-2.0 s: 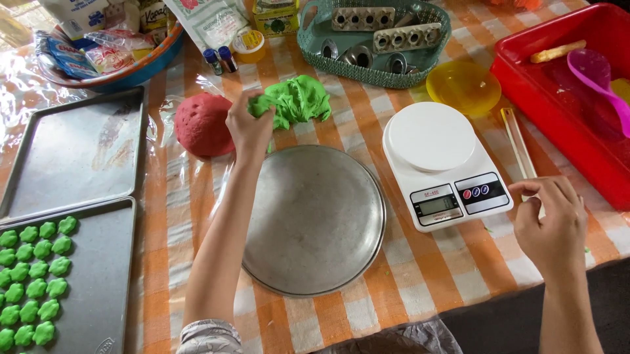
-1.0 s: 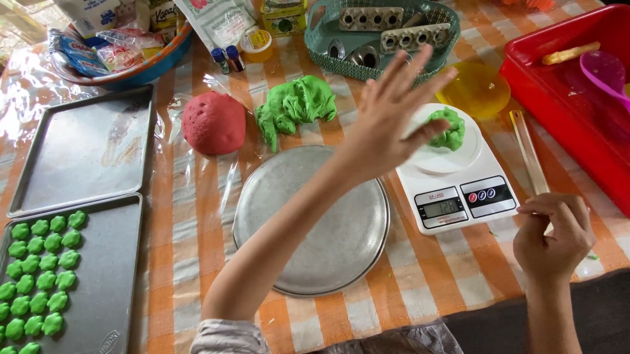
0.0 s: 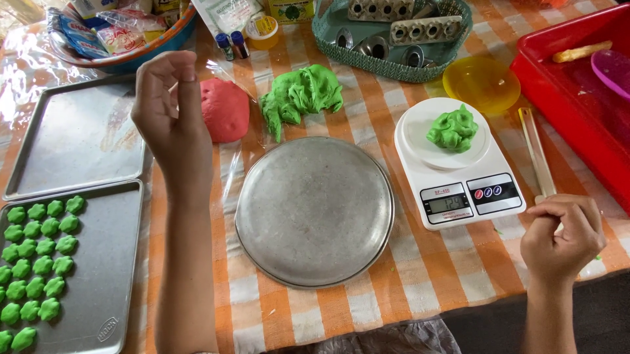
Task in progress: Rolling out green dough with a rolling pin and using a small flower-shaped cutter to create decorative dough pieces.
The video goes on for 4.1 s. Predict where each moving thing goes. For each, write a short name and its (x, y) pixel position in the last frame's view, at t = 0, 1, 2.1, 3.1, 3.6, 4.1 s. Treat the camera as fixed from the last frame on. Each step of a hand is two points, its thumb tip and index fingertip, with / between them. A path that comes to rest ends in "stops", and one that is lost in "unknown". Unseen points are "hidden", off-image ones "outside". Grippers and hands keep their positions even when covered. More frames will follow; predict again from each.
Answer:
left hand: (189, 66)/(193, 59) (444, 134)/(441, 129) (320, 70)/(313, 61) (242, 49)/(248, 52) (440, 160)/(428, 125) (437, 136)/(442, 128)
right hand: (554, 217)/(532, 214) (448, 141)/(446, 117) (442, 142)/(459, 78) (514, 93)/(500, 101) (478, 108)/(463, 91) (445, 147)/(449, 119)

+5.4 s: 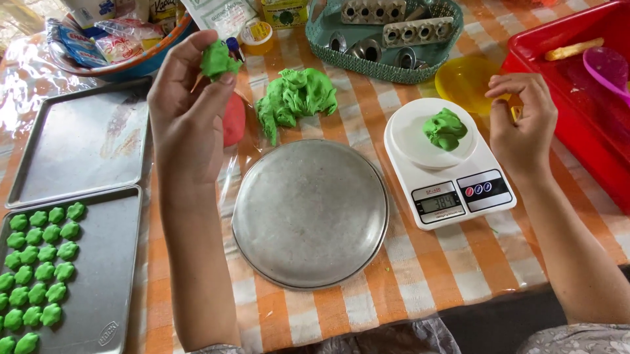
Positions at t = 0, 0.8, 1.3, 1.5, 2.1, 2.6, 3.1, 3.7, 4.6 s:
green dough portion: (445, 129) (445, 129) (441, 130) (467, 106) (304, 193) (313, 184) (320, 177) (329, 204) (320, 221)
left hand: (230, 75)/(212, 35) (241, 71)/(225, 38) (304, 127)/(309, 120) (296, 176)/(301, 162) (266, 134)/(317, 126) (177, 113)/(272, 77) (261, 159)/(272, 150) (282, 156)/(295, 147) (286, 158)/(293, 148)
right hand: (501, 99)/(490, 96) (465, 108)/(467, 83) (427, 136)/(424, 122) (473, 90)/(469, 82) (271, 142)/(255, 94) (237, 251)/(203, 231) (297, 152)/(291, 161) (317, 186)/(302, 165) (296, 221)/(285, 215)

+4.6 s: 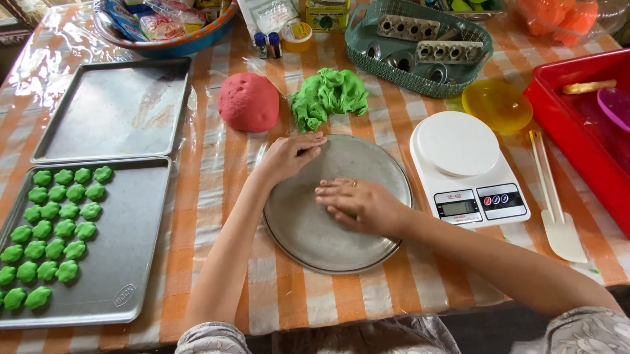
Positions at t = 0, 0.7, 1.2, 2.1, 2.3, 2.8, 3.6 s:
green dough portion: (348, 211) (325, 184) (323, 178) (340, 193) (346, 190) (353, 186) hidden
left hand: (319, 149)/(326, 141) (311, 153)/(315, 146) (308, 154)/(314, 148) (315, 149)/(323, 143) (308, 153)/(311, 151) (316, 146)/(323, 138) (368, 134)/(408, 144)
right hand: (327, 207)/(316, 201) (303, 191)/(312, 147) (304, 192)/(311, 144) (319, 198)/(312, 166) (304, 166)/(310, 139) (337, 194)/(330, 178) (377, 161)/(394, 136)

